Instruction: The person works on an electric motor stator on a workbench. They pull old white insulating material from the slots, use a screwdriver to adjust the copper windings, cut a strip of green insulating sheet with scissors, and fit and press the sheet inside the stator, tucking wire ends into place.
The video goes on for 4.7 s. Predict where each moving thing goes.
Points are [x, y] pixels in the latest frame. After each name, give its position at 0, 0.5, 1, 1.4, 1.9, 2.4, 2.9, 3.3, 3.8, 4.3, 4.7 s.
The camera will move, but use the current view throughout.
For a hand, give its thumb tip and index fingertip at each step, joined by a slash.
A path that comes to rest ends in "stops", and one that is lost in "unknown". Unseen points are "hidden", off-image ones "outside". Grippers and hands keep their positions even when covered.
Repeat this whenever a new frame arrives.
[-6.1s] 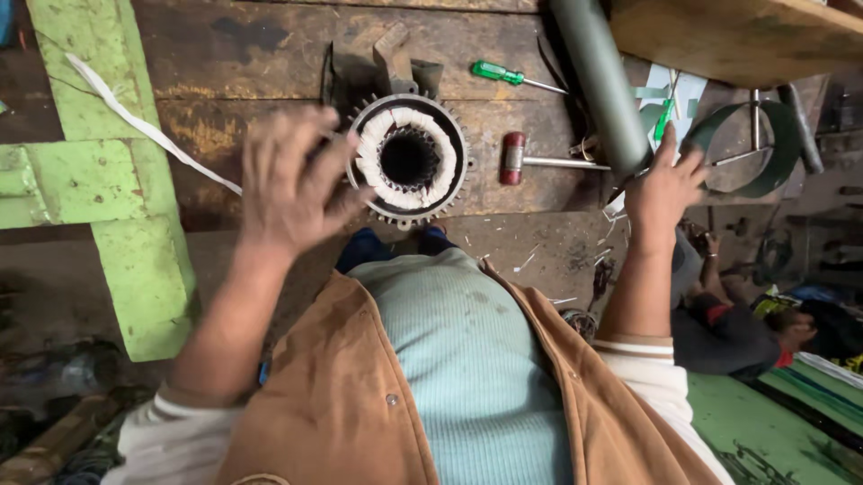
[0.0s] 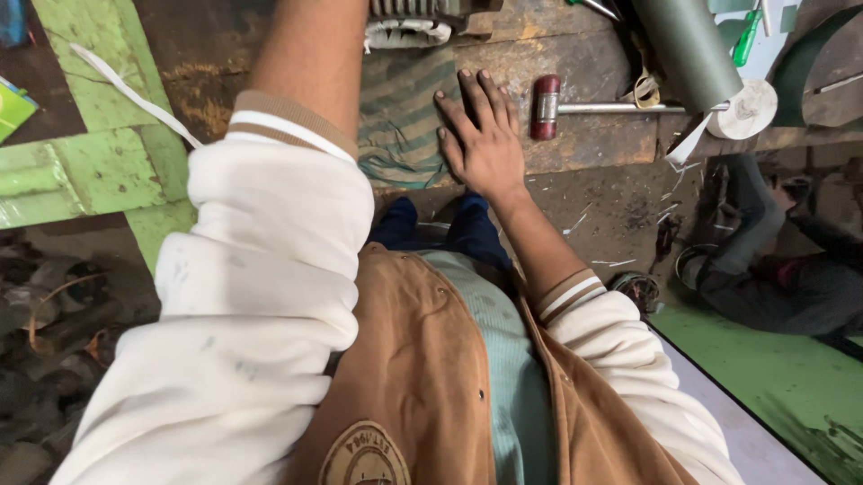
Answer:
finned motor stator with copper windings: hidden hidden hidden [387, 111] [401, 103] [396, 97] [388, 96] [383, 95] [394, 102] [388, 108] [388, 108]
green striped cloth: [405, 119] [431, 116] [324, 61] stops
right hand: [442, 131]/[439, 94] [440, 128]/[438, 90] [570, 53]/[536, 29] [515, 80]/[490, 62] [524, 126]/[504, 112] [414, 189]/[417, 149] [380, 172]/[396, 149] [390, 178]/[408, 169] [389, 180]/[404, 168] [533, 116]/[517, 121] [580, 17]/outside

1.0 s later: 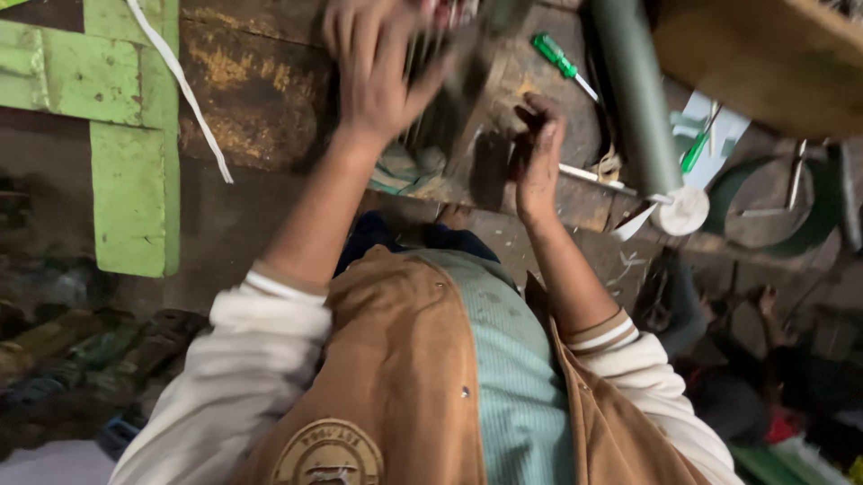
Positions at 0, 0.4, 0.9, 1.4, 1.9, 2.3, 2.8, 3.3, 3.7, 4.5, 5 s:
finned motor stator with copper windings: hidden [379, 106] [394, 106] [391, 95] [383, 92] [379, 89] [387, 101] [381, 103] [381, 103] [389, 92] [389, 91]
long green-handled screwdriver: [569, 70] [569, 70] [569, 70] [569, 70] [569, 70] [569, 70] [569, 70] [569, 70] [569, 70] [529, 81] [659, 82]
right hand: [549, 113]/[528, 87] [498, 119]/[482, 101] [496, 161]/[482, 145] [383, 181]/[395, 145] [356, 156]/[377, 140] [364, 165]/[383, 162] [363, 166]/[379, 161] [503, 147]/[490, 151] [567, 92]/[586, 66] [528, 80]/[532, 54] outside/[857, 52]

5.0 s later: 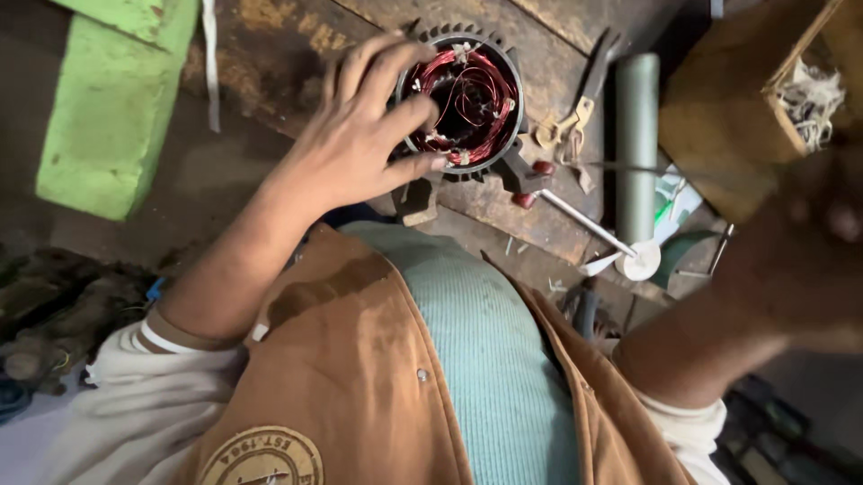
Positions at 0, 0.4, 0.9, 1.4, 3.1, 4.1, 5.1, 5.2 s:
finned motor stator with copper windings: [458, 102] [464, 108] [464, 112] [464, 115] [440, 118] [454, 116] [458, 114] [459, 111]
long green-handled screwdriver: [715, 175] [656, 222] [680, 228] [571, 404] hidden [651, 348] [631, 347] [627, 314]
left hand: [444, 165]/[422, 116] [447, 175]/[467, 99] [459, 170]/[465, 100] [452, 174]/[459, 105] [425, 167]/[455, 86] [442, 167]/[455, 88] [450, 125]/[473, 73] [452, 127]/[475, 70]
right hand: outside [816, 310]/[726, 296] [736, 305]/[649, 239] [563, 428]/[584, 365] [461, 27]/[473, 50] [641, 355]/[639, 326] [635, 344]/[632, 313] [617, 317]/[617, 292]

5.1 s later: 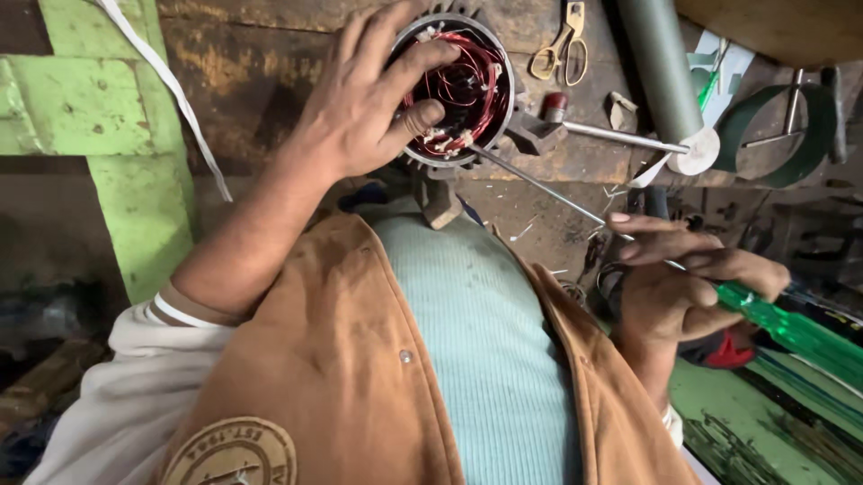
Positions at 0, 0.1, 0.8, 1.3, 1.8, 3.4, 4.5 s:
long green-handled screwdriver: [712, 287] [697, 265] [628, 294] [363, 385] [468, 285] hidden [653, 160]
left hand: [444, 111]/[448, 44] [446, 112]/[450, 41] [427, 151]/[436, 94] [431, 122]/[417, 99] [426, 119]/[414, 97] [402, 84]/[409, 66] [441, 175]/[417, 130]
right hand: [715, 284]/[704, 246] [685, 271]/[679, 239] [600, 252]/[597, 237] [375, 332]/[374, 329] [449, 197]/[445, 210] unknown

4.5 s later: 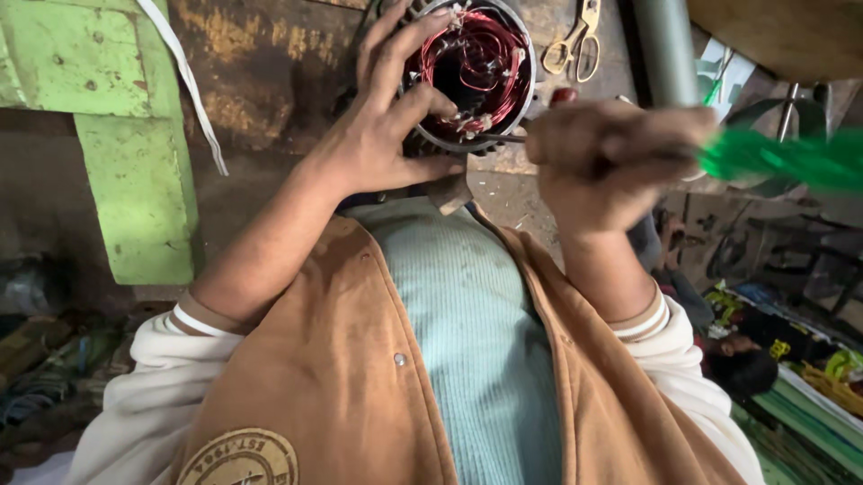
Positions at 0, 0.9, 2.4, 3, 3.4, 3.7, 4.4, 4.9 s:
finned motor stator with copper windings: [468, 74] [445, 62] [466, 51] [468, 51] [463, 49] [452, 42] [454, 37] [462, 36]
long green-handled screwdriver: [694, 152] [504, 42] outside outside outside outside [495, 241] [555, 118]
left hand: [456, 162]/[435, 113] [458, 124]/[419, 94] [445, 52]/[408, 7] [443, 61]/[407, 10] [451, 58]/[400, 6] [455, 48]/outside [445, 40]/outside [451, 60]/outside
right hand: [694, 168]/[625, 134] outside outside outside outside outside [537, 213]/[473, 176] [464, 116]/[485, 114]

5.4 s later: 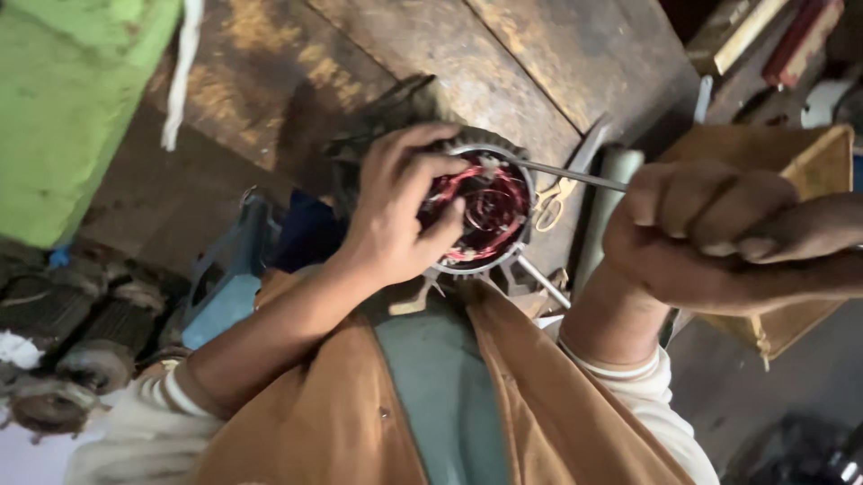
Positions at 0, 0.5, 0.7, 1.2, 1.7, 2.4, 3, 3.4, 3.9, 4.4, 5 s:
finned motor stator with copper windings: [472, 206] [466, 210] [469, 205] [468, 205] [460, 202] [460, 202] [458, 210] [456, 207] [457, 204] [456, 202] [449, 198]
long green-handled screwdriver: [755, 218] [702, 375] [817, 306] [790, 252] [553, 196] [565, 219] [592, 267] stops
left hand: [456, 204]/[453, 165] [446, 204]/[447, 181] [446, 200]/[449, 176] [464, 199]/[454, 182] [339, 237]/[376, 263] [316, 250]/[321, 220] [412, 211]/[416, 195] [413, 208]/[435, 168] [408, 187]/[433, 136] [414, 186]/[423, 139] [543, 105]/[546, 88]
right hand: outside/[751, 254] [637, 323]/[571, 295] [725, 314]/[662, 265] [718, 254]/[688, 243] [549, 210]/[555, 202] [504, 291]/[512, 281] [607, 324]/[634, 309] [512, 241]/[526, 219] [563, 211]/[554, 198] [548, 248]/[581, 218] [488, 264]/[509, 248]

